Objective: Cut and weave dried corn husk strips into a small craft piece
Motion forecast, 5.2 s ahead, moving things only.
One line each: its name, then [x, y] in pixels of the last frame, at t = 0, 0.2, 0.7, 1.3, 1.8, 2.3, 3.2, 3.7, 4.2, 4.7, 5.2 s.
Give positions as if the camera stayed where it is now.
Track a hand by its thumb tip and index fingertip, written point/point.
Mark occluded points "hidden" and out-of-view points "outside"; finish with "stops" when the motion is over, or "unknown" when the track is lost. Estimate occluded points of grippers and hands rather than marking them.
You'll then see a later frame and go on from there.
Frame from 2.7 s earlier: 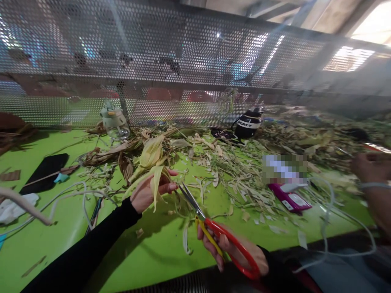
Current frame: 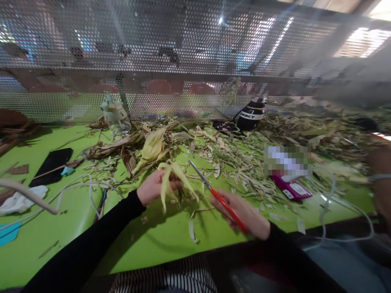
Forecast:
scissors with red and yellow handles: [213, 191] [214, 179] [213, 175] stops
bunch of pale yellow corn husk strips: [173, 173] [168, 170] [173, 173] [162, 168] [149, 162] [177, 180] [181, 176] [177, 175] [181, 183] [189, 174] [187, 183]
left hand: [186, 187]/[185, 187] [181, 177]/[182, 170] [183, 185]/[181, 181] [170, 164]/[171, 167] [152, 153]/[155, 156] [184, 180]/[177, 179] [183, 177]/[181, 176] [182, 178]/[178, 177] [184, 181]/[184, 185] [187, 183]/[185, 188] [187, 191]/[191, 182]
right hand: [210, 197]/[209, 198] [216, 182]/[222, 179] [173, 177]/[169, 169] [173, 177]/[174, 186] [180, 170]/[179, 177] [180, 173]/[175, 173] [181, 170]/[183, 174] [177, 177]/[174, 172] [184, 171]/[181, 175] [186, 172]/[180, 176] [182, 168]/[187, 177]

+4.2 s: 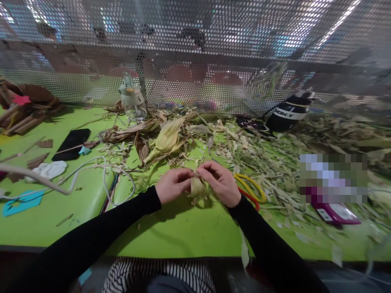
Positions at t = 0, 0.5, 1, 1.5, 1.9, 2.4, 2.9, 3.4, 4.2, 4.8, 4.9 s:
bunch of pale yellow corn husk strips: [195, 181] [207, 173] [203, 182] [188, 185] [189, 169] [181, 175] [195, 181] [195, 182] [193, 174] stops
left hand: [200, 180]/[199, 184] [204, 184]/[200, 187] [202, 191]/[208, 182] [198, 177]/[192, 174] [187, 163]/[185, 163] [191, 163]/[187, 164] [193, 173]/[194, 165] [191, 170]/[192, 163] [190, 172]/[193, 165] [185, 171]/[188, 162] [187, 172]/[189, 163]
right hand: [201, 169]/[198, 173] [204, 171]/[196, 174] [200, 166]/[203, 177] [192, 183]/[185, 179] [198, 166]/[197, 167] [193, 181]/[188, 185] [198, 171]/[193, 171] [194, 172]/[191, 172] [196, 169]/[194, 172] [193, 169]/[199, 183] [190, 172]/[197, 180]

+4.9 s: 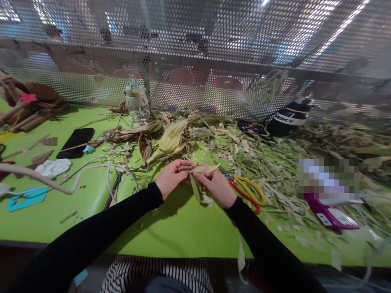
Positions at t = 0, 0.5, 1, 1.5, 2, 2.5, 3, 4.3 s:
bunch of pale yellow corn husk strips: [195, 173] [198, 176] [198, 177] [203, 176] [202, 173] [202, 175] [201, 173] [201, 171]
left hand: [189, 173]/[192, 165] [194, 176]/[195, 167] [194, 176]/[191, 169] [200, 176]/[192, 173] [195, 174]/[191, 173] [201, 176]/[190, 175] [203, 178]/[194, 175] [201, 175]/[194, 176]
right hand: [193, 174]/[199, 182] [197, 170]/[200, 171] [194, 173]/[195, 170] [195, 171]/[196, 173] [194, 174]/[195, 173] [195, 175]/[197, 175] [196, 173]/[198, 175] [200, 172]/[202, 174]

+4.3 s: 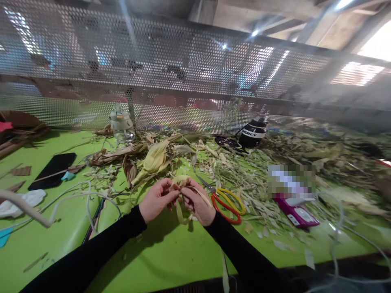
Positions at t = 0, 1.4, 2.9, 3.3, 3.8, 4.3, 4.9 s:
bunch of pale yellow corn husk strips: [182, 186] [179, 198] [181, 197] [180, 192] [188, 191] [189, 191] [187, 194]
left hand: [181, 190]/[176, 191] [186, 202]/[181, 207] [184, 192]/[178, 197] [177, 182]/[173, 186] [182, 188]/[177, 194] [180, 187]/[176, 192] [182, 187]/[177, 190]
right hand: [181, 187]/[183, 188] [174, 189]/[175, 195] [178, 183]/[176, 185] [177, 193]/[174, 190] [184, 184]/[182, 188] stops

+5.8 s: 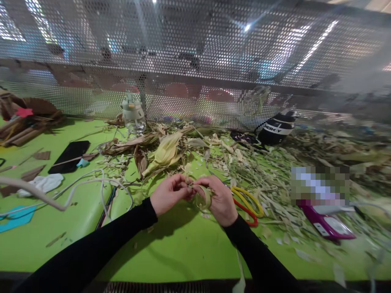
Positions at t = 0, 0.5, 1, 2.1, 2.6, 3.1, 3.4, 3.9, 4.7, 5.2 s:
bunch of pale yellow corn husk strips: [199, 190] [199, 190] [195, 180] [200, 189] [200, 189] [197, 189] [190, 183] [195, 196] [192, 192] [190, 188]
left hand: [198, 188]/[191, 185] [198, 190]/[190, 191] [193, 183]/[186, 187] [187, 184]/[191, 189] [192, 189]/[191, 188] [200, 194]/[193, 195] [194, 184]/[187, 187] [195, 204]/[189, 207] [195, 181]/[191, 189] [196, 192]/[195, 197]
right hand: [195, 188]/[194, 186] [195, 184]/[193, 187] [193, 186]/[193, 185] [199, 187]/[199, 188] [199, 188]/[199, 191] [195, 184]/[194, 184] [194, 189]/[196, 194] [193, 184]/[191, 172] [202, 181]/[197, 188] [196, 189]/[194, 192]

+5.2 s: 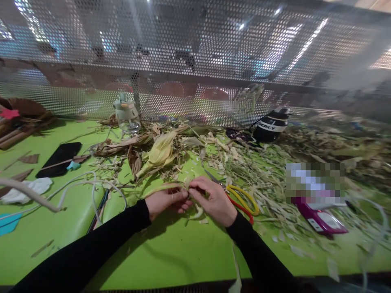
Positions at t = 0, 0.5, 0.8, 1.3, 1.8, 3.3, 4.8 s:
bunch of pale yellow corn husk strips: [185, 189] [187, 192] [190, 194] [189, 196] [190, 195] [191, 193] [182, 180]
left hand: [191, 192]/[190, 197] [195, 197]/[189, 200] [196, 202]/[186, 212] [192, 199]/[189, 202] [192, 196]/[190, 200] [193, 201]/[193, 197] [188, 186]/[187, 180]
right hand: [190, 189]/[189, 193] [190, 188]/[187, 189] [196, 183]/[192, 184] [191, 193]/[189, 192] [195, 190]/[196, 194] [193, 189]/[193, 187] [192, 179]/[191, 187]

